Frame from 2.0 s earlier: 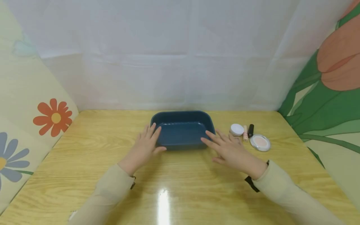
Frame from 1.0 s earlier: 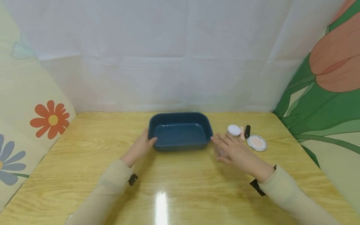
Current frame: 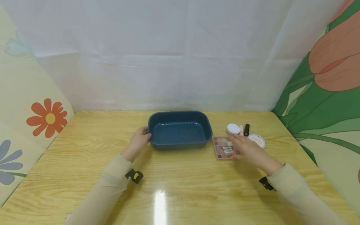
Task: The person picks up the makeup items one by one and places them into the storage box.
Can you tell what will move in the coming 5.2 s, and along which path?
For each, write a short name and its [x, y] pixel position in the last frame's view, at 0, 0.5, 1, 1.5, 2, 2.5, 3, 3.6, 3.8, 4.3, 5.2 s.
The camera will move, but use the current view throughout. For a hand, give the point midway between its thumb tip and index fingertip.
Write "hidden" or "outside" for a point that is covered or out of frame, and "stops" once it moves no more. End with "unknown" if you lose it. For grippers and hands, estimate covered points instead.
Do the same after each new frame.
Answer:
square eyeshadow palette: [226, 148] [226, 148] [226, 148] [226, 148] [227, 148] [227, 148] [229, 149] [233, 149] [233, 150] [235, 147] [235, 140]
right hand: [231, 147] [231, 147] [231, 149] [230, 150] [229, 150] [229, 149] [231, 144] [236, 140] [239, 140] [245, 142] [248, 137]

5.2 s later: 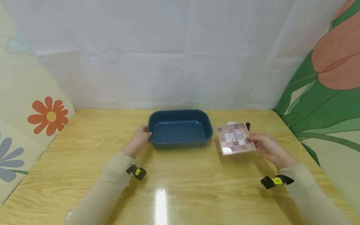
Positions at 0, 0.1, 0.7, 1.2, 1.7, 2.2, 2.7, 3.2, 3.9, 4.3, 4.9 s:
square eyeshadow palette: [236, 139] [235, 137] [227, 133] [222, 131] [214, 129] [207, 128] [201, 128] [197, 128] [191, 126] [188, 126] [181, 125]
right hand: [249, 136] [248, 136] [239, 130] [234, 128] [225, 127] [219, 127] [213, 127] [210, 127] [204, 122] [199, 124] [192, 121]

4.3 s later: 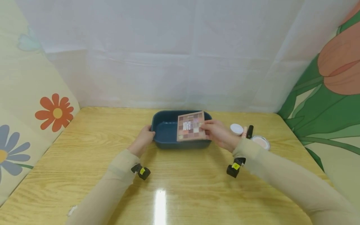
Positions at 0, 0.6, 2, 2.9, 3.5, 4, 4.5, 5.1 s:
square eyeshadow palette: [191, 126] [184, 125] [173, 129] [170, 131] stops
right hand: [202, 125] [195, 122] [179, 128] [177, 132] [181, 138] [180, 141] [186, 136] [189, 130]

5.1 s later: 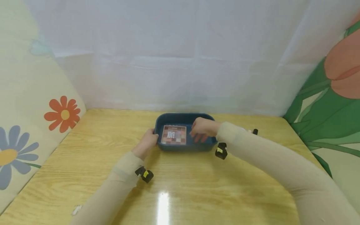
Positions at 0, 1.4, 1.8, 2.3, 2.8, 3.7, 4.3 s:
right hand: [192, 132] [209, 126] [215, 124] [222, 124] [229, 126] [241, 133] [247, 134]

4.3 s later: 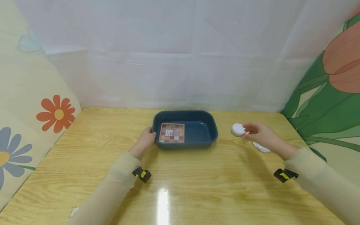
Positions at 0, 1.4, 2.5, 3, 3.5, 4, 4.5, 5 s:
right hand: [245, 131] [259, 138] [263, 142] [263, 142] [264, 142] [265, 144] stops

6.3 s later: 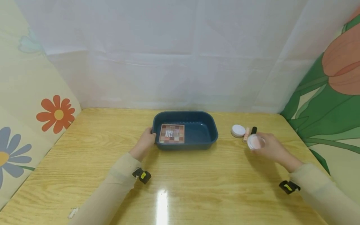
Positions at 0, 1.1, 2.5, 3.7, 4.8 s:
round clear blush compact: [256, 142] [243, 138] [219, 140] [205, 133] [197, 129]
right hand: [257, 144] [245, 138] [219, 139] [205, 132] [197, 128]

